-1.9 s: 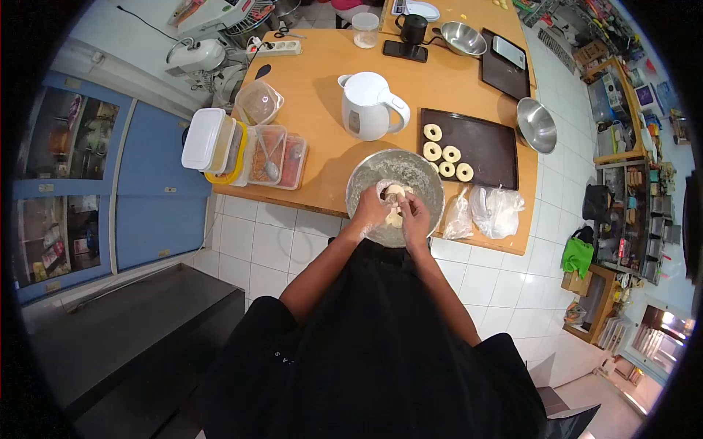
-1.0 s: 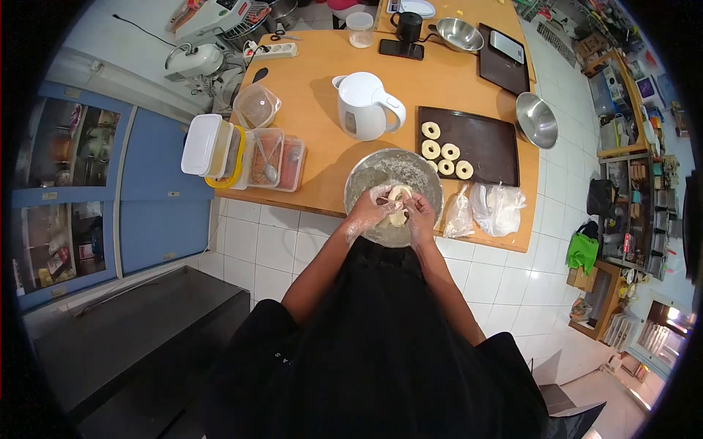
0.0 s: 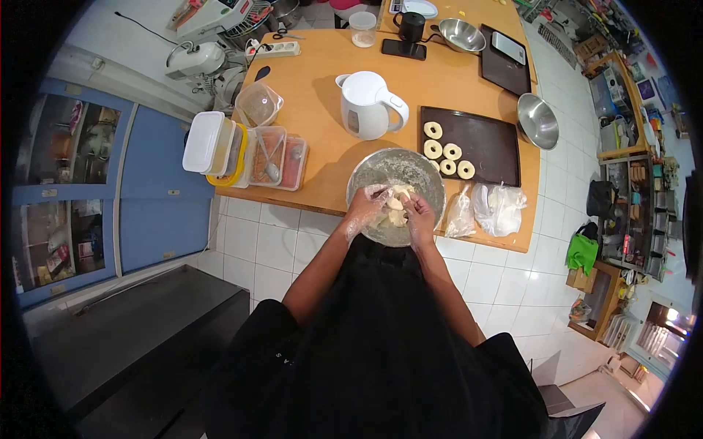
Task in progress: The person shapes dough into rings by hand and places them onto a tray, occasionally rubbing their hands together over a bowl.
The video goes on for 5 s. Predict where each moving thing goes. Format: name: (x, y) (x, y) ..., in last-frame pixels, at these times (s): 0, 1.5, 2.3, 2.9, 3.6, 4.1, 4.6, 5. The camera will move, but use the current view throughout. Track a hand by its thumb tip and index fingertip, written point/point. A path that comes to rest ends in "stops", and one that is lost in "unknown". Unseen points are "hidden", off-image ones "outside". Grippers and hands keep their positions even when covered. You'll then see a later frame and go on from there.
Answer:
left hand: (392, 191)/(393, 190) (398, 199)/(398, 188) (397, 202)/(397, 189) (399, 205)/(399, 190) (397, 206)/(395, 193) (396, 209)/(396, 197) stops

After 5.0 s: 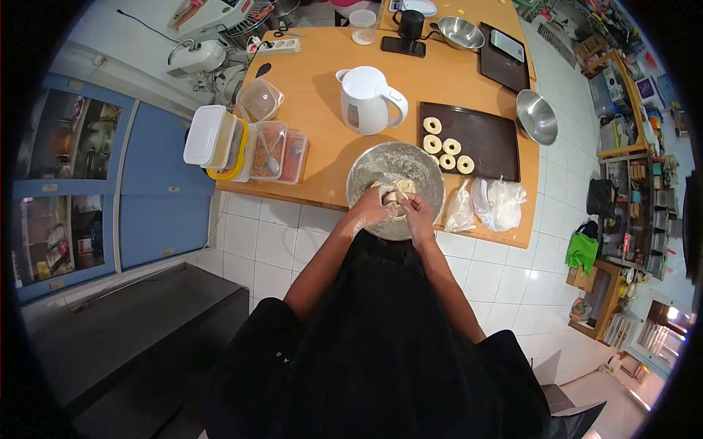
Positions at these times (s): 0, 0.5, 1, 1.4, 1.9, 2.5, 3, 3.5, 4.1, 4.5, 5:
left hand: (395, 205)/(395, 193) (402, 209)/(399, 194) (398, 204)/(397, 192) (400, 188)/(405, 188) (393, 184)/(399, 189) (391, 186)/(400, 193) (387, 184)/(399, 191) (397, 195)/(398, 189) (392, 203)/(394, 192) (393, 200)/(395, 189) (392, 197)/(392, 187)

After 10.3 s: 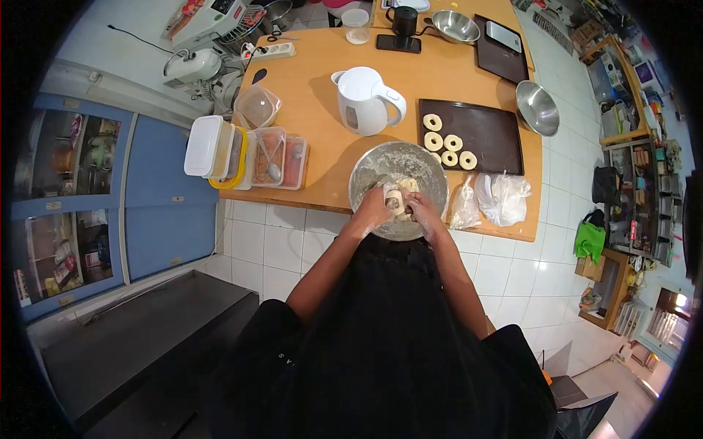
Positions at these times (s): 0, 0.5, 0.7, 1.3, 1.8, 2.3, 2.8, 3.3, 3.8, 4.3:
pale dough ring: (394, 201) (399, 205) (398, 207) (398, 201) (397, 202) (392, 203) (394, 204) (393, 204) (406, 200) (409, 190)
left hand: (393, 207)/(397, 191) (397, 210)/(402, 193) (397, 211)/(401, 194) (399, 205)/(405, 197) (391, 197)/(398, 193) (388, 188)/(397, 192) (390, 192)/(396, 195) (393, 196)/(394, 195) (401, 188)/(402, 191) (410, 192)/(407, 179)
right hand: (405, 193)/(400, 196) (411, 194)/(399, 194) (406, 196)/(399, 200) (410, 194)/(405, 200) (408, 191)/(402, 197) (399, 197)/(396, 201) (404, 197)/(398, 199) (406, 199)/(401, 200) (417, 192)/(411, 195) (422, 184)/(416, 189)

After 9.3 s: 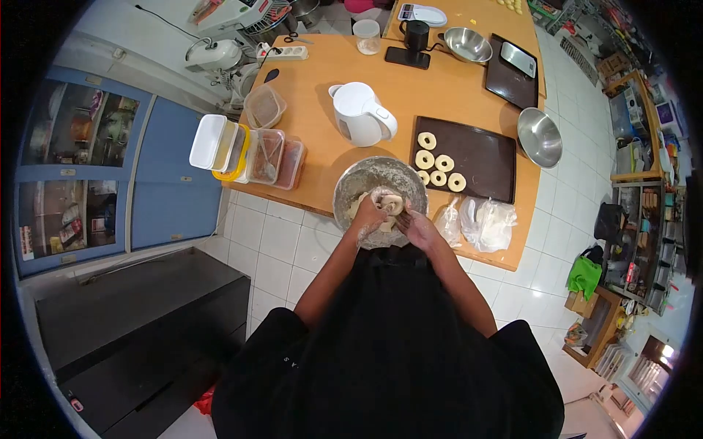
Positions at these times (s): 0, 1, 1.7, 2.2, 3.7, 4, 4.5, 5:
left hand: (393, 206)/(393, 197) (392, 207)/(388, 200) (395, 208)/(389, 201) (393, 202)/(393, 199) (392, 206)/(393, 209) (395, 209)/(394, 212) (388, 200)/(389, 203) (392, 210)/(392, 201)

